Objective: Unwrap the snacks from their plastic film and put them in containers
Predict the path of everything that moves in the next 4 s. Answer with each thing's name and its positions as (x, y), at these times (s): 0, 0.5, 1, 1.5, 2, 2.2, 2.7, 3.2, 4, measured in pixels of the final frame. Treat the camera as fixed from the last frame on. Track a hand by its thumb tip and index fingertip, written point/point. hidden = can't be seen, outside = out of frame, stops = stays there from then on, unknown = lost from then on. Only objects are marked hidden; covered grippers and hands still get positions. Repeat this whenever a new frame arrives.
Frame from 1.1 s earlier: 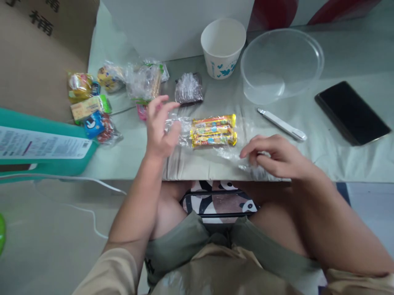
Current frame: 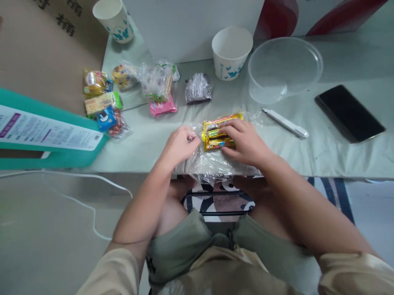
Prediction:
bunch of yellow snack bars: (220, 132) (220, 128) (232, 117) (319, 39) (276, 77) stops
clear plastic film: (212, 156) (199, 144) (204, 132) (211, 131) (206, 120) (213, 130) (223, 128) (220, 127) (224, 142)
left hand: (201, 140)/(194, 145) (178, 111)/(182, 129) (181, 109)/(194, 126) (170, 115)/(165, 128) (170, 118)/(165, 126) (176, 118)/(173, 125) (191, 137)/(188, 130) (172, 120)/(173, 131) (189, 130)/(187, 117)
right hand: (223, 146)/(218, 137) (218, 142)/(215, 116) (215, 134)/(220, 122) (276, 69)/(295, 59) (265, 123)/(266, 95) (241, 162)/(241, 151) (254, 158)/(259, 149) (255, 136)/(250, 145) (260, 146)/(272, 117)

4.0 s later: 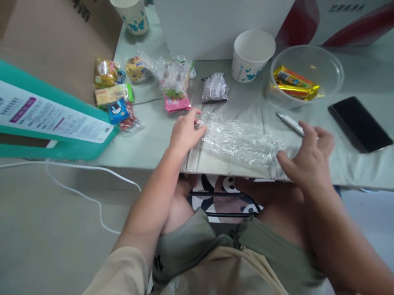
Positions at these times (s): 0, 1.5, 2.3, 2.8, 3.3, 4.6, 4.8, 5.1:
clear plastic film: (239, 143) (238, 130) (238, 133) (233, 128) (237, 123) (237, 133) (246, 130) (242, 135)
left hand: (203, 129)/(202, 116) (226, 128)/(228, 124) (221, 123)/(215, 126) (220, 115)/(216, 118) (215, 126)/(217, 123) (216, 130)/(218, 124) (221, 121)/(219, 114) (250, 138)/(243, 122)
right hand: (276, 149)/(290, 122) (246, 126)/(246, 126) (249, 124)/(252, 128) (246, 130)/(256, 106) (254, 133)/(251, 125) (254, 129)/(257, 124) (249, 131)/(257, 127) (251, 134)/(249, 136)

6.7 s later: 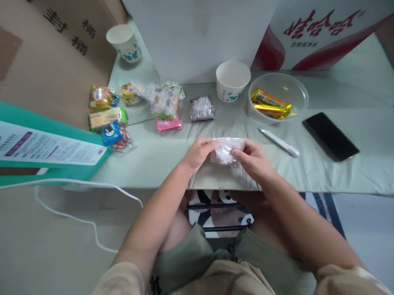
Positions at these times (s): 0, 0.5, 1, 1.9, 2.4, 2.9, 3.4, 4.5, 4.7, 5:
white utility knife: (280, 142) (280, 142) (280, 142) (280, 142) (246, 144) (239, 150) (259, 139) (277, 138) stops
bunch of dark brown snack packets: (202, 109) (202, 109) (202, 109) (214, 134) (216, 134) (217, 137) (218, 138) (226, 146) stops
clear plastic film: (202, 107) (202, 107) (202, 107) (215, 133) (216, 133) (216, 136) (217, 138) (224, 144) stops
left hand: (222, 143)/(218, 150) (214, 135)/(213, 142) (204, 135)/(203, 141) (216, 134)/(205, 121) (225, 140)/(208, 123) (221, 144)/(210, 128) (217, 141)/(212, 131) (193, 130)/(193, 130) (192, 129)/(194, 128) (204, 141)/(205, 139)
right hand: (231, 150)/(232, 149) (232, 77)/(230, 77) unknown

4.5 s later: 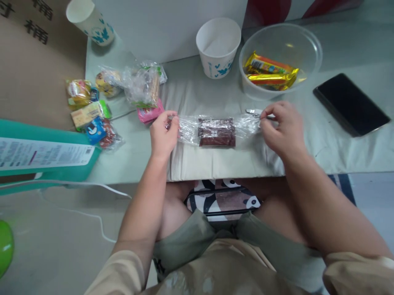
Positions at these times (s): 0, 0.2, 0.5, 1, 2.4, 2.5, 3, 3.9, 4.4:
bunch of dark brown snack packets: (217, 132) (217, 131) (217, 132) (218, 138) (221, 130) (222, 127) (251, 113) (263, 84) (263, 84)
clear plastic film: (217, 129) (219, 129) (216, 129) (215, 150) (199, 149) (200, 150) (204, 145) (205, 146) (207, 119)
left hand: (177, 117)/(178, 117) (175, 117)/(179, 115) (191, 129)/(192, 126) (196, 159)/(196, 164) (184, 121)/(183, 125) (186, 122)/(187, 125) (178, 125)/(173, 130) (178, 122)/(176, 127) (172, 127)/(163, 120)
right hand: (261, 121)/(258, 121) (273, 119)/(268, 117) (237, 132)/(234, 123) (235, 162)/(235, 162) (219, 144)/(212, 130) (220, 138)/(215, 127) (240, 117)/(239, 107) (264, 78)/(260, 77) (241, 159)/(237, 141)

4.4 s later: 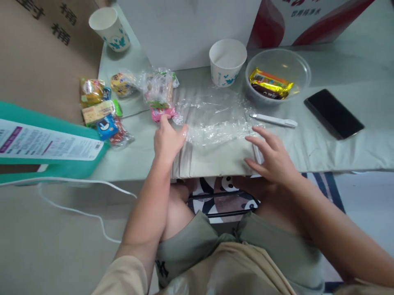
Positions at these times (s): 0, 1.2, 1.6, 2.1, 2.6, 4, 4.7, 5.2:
clear plastic film: (215, 120) (222, 135) (244, 134) (222, 123) (219, 133) (222, 142) (227, 133) (221, 130)
left hand: (185, 126)/(177, 119) (184, 124)/(183, 130) (207, 156)/(207, 134) (185, 107)/(183, 120) (179, 113)/(170, 130) (199, 119)/(189, 108) (216, 125)/(207, 126) (215, 125)/(214, 126)
right hand: (246, 156)/(244, 139) (247, 160)/(256, 121) (274, 131)/(277, 135) (271, 121)/(262, 130) (255, 135)/(257, 138) (218, 145)/(226, 133) (237, 118)/(241, 117) (229, 131)/(227, 127)

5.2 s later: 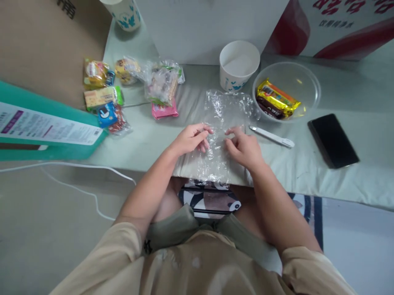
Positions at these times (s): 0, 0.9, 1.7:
clear plastic film: (217, 139) (220, 149) (218, 142)
left hand: (212, 135)/(212, 134) (206, 138)/(207, 136) (203, 133)/(205, 130)
right hand: (225, 142)/(224, 137) (243, 125)/(243, 111) (233, 134)/(232, 133)

